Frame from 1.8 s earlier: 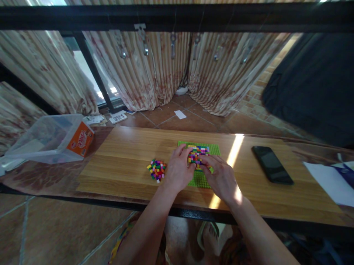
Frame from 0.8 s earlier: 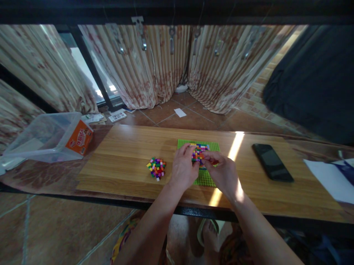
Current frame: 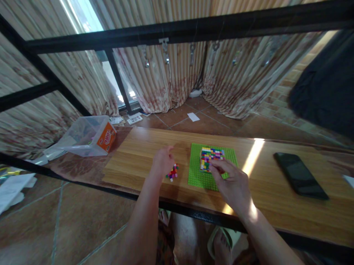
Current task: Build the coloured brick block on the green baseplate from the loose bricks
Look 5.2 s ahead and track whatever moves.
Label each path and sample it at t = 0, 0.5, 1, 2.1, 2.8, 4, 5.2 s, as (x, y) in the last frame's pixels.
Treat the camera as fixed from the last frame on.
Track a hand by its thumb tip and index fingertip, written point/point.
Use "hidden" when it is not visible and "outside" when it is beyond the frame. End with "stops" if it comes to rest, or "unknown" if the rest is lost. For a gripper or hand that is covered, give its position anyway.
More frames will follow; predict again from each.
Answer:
left hand: (170, 156)/(174, 149) (171, 165)/(177, 162) (172, 170)/(177, 171) (194, 162)/(199, 160) (197, 163)/(203, 163) (173, 157)/(177, 156) unknown
right hand: (212, 167)/(207, 164) (183, 170)/(177, 169) (179, 169)/(176, 172) (215, 166)/(211, 166) (215, 166)/(212, 168) (181, 169)/(178, 170) (212, 166)/(207, 165)

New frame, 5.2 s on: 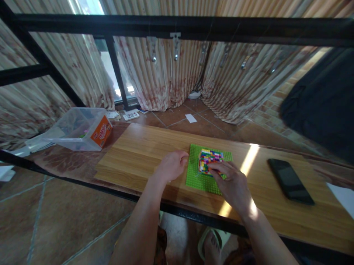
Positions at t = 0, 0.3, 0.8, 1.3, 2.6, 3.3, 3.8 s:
right hand: (211, 168)/(207, 167) (212, 167)/(207, 166) (215, 168)/(210, 168) (215, 169)/(209, 170) (175, 179)/(175, 179) (181, 177)/(176, 179) (211, 167)/(206, 166)

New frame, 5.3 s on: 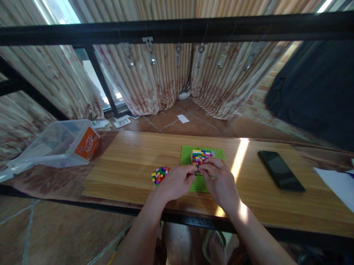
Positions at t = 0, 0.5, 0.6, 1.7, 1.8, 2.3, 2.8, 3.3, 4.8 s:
small white brick: hidden hidden hidden hidden hidden hidden (174, 170) (180, 168) (191, 175)
left hand: (195, 177)/(201, 177) (195, 177)/(202, 175) (195, 178)/(202, 175) (163, 160)/(167, 154) (162, 161)/(166, 154) (161, 163)/(164, 156) (173, 164)/(171, 174) (184, 163)/(180, 174) (193, 171)/(196, 171)
right hand: (201, 168)/(198, 170) (203, 169)/(198, 170) (202, 169)/(198, 170) (173, 176)/(165, 169) (171, 175)/(164, 168) (172, 177)/(168, 178) (177, 170)/(172, 172) (185, 170)/(180, 169) (200, 166)/(198, 166)

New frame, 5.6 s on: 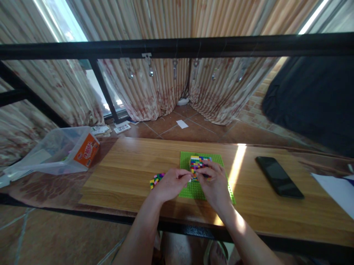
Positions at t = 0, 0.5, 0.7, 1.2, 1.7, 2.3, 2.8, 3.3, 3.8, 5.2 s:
bunch of loose coloured bricks: (157, 180) (157, 180) (157, 180) hidden hidden hidden hidden hidden hidden (149, 182)
small white brick: (190, 180) (189, 173) (192, 172) (201, 170) (192, 172) hidden hidden hidden hidden hidden
left hand: (192, 176)/(193, 184) (190, 171)/(191, 172) (193, 173)/(192, 171) (184, 168)/(188, 167) (184, 176)/(191, 176) (185, 179)/(194, 179) (186, 178)/(194, 181) (188, 178)/(190, 189) (189, 179)/(191, 189) (142, 159)/(148, 157)
right hand: (199, 171)/(196, 173) (194, 174)/(190, 170) (192, 174)/(186, 174) (203, 170)/(198, 164) (195, 176)/(191, 174) (195, 174)/(194, 174) (196, 172)/(194, 173) (196, 172)/(194, 173) (196, 171)/(194, 173) (149, 186)/(150, 179)

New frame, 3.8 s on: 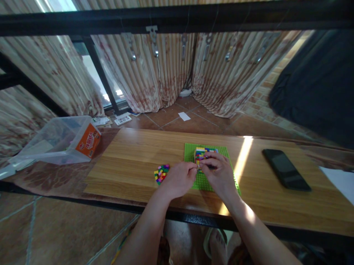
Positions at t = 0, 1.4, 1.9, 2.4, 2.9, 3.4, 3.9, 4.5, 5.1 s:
bunch of loose coloured bricks: hidden (148, 174) (152, 176) hidden hidden hidden (152, 170) (157, 164) (164, 157)
left hand: (195, 170)/(196, 180) (146, 149)/(151, 148) (152, 151)/(158, 150) (153, 154)/(156, 155) (154, 152)/(155, 153) (152, 153)/(152, 155) (152, 151)/(151, 154) (153, 150)/(151, 154) (157, 154)/(157, 153)
right hand: (202, 163)/(199, 164) (153, 177)/(154, 170) (156, 172)/(158, 172) (158, 171)/(158, 171) (155, 170)/(156, 168) (153, 168)/(155, 166) (153, 168)/(157, 170) (152, 168)/(156, 172) (171, 135)/(169, 149)

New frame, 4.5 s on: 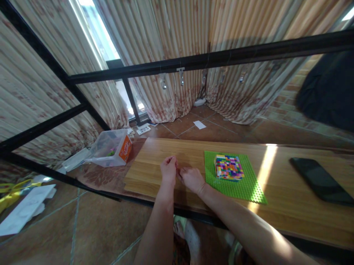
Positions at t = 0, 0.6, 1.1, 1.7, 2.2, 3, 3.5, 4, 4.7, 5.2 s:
bunch of loose coloured bricks: (185, 167) (193, 161) (181, 166) (164, 162) (167, 163) (183, 164) (188, 164) (194, 160) (214, 161) (209, 159)
left hand: (177, 156)/(176, 159) (181, 159)/(181, 159) (179, 156)/(181, 154) (161, 155)/(161, 157) (165, 156)/(165, 156) (180, 157)/(181, 156) (183, 155)/(185, 153) (188, 152)/(193, 147) (214, 149)/(218, 153) (223, 147)/(221, 156)
right hand: (177, 172)/(180, 176) (195, 143)/(192, 155) (183, 142)/(180, 152) (184, 179)/(191, 173) (181, 175)/(184, 177) (188, 147)/(187, 157) (191, 141)/(189, 153) (200, 167)/(198, 162) (229, 153)/(222, 150) (224, 152)/(220, 151)

